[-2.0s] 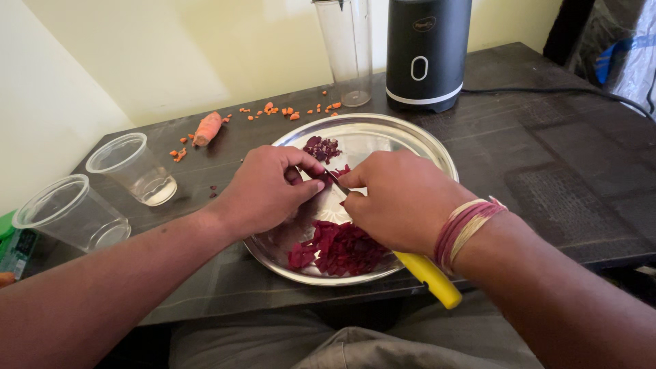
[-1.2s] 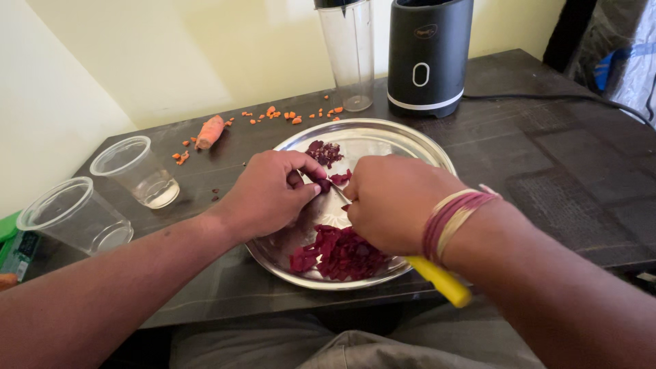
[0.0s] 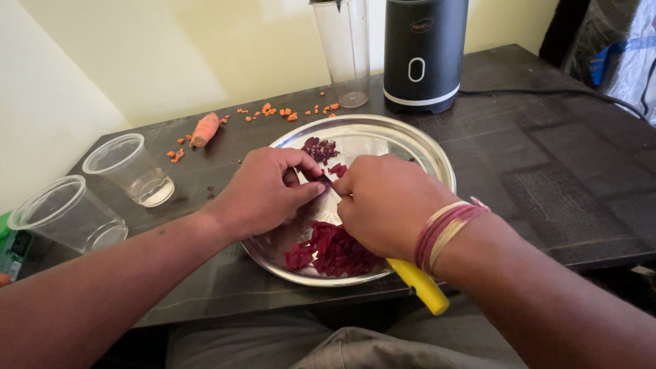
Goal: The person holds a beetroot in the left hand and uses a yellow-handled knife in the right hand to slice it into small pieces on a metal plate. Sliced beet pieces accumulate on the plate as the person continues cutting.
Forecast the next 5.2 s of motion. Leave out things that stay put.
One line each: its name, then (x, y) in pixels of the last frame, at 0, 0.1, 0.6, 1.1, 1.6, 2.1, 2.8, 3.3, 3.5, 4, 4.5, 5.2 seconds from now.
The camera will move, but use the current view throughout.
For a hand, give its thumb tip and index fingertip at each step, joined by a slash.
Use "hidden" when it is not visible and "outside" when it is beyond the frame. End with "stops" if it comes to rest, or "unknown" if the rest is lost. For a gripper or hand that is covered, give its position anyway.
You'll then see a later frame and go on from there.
yellow-handled knife: (405, 270) (405, 268) (421, 264) (407, 267) (406, 267) (419, 265) (404, 264) (415, 262) (419, 262) (412, 260) (395, 266) (410, 263)
right hand: (346, 203)/(349, 212) (347, 203)/(349, 213) (351, 205)/(349, 199) (342, 202)/(340, 192) (351, 206)/(348, 215) (350, 206)/(353, 207) (344, 201)/(340, 199) (347, 206)/(346, 203) (349, 208)/(351, 206) (347, 200)/(345, 192) (341, 205)/(346, 215) (348, 206)/(345, 204)

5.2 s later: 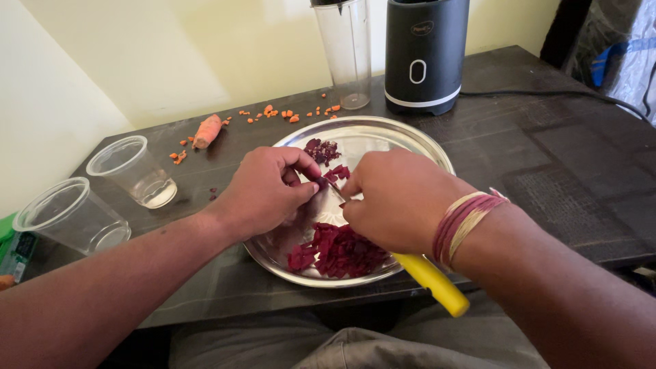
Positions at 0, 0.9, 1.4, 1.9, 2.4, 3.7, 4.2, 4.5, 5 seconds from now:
yellow-handled knife: (412, 263) (402, 268) (413, 263) (399, 263) (398, 268) (396, 266) (399, 268) (414, 266) (404, 261)
right hand: (349, 207)/(346, 204) (346, 206)/(351, 218) (360, 209)/(347, 207) (346, 202)/(335, 187) (343, 204)/(337, 202) (341, 201)/(332, 192) (339, 205)/(345, 220) (347, 203)/(343, 205) (351, 200)/(337, 195)

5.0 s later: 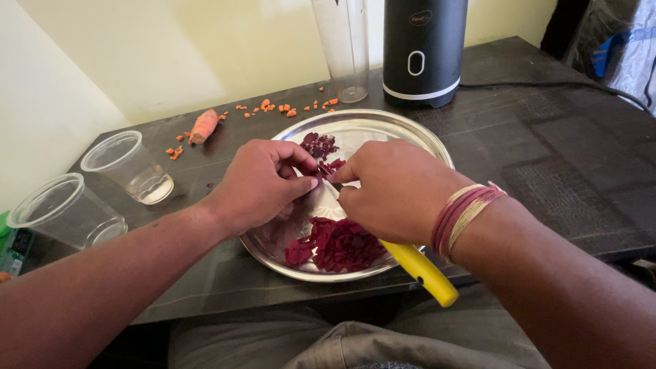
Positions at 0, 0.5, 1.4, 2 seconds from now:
yellow-handled knife: (402, 253) (392, 258) (423, 250) (406, 254)
right hand: (349, 192)/(334, 188) (345, 197)/(344, 206) (357, 198)/(347, 194) (345, 193)/(337, 193)

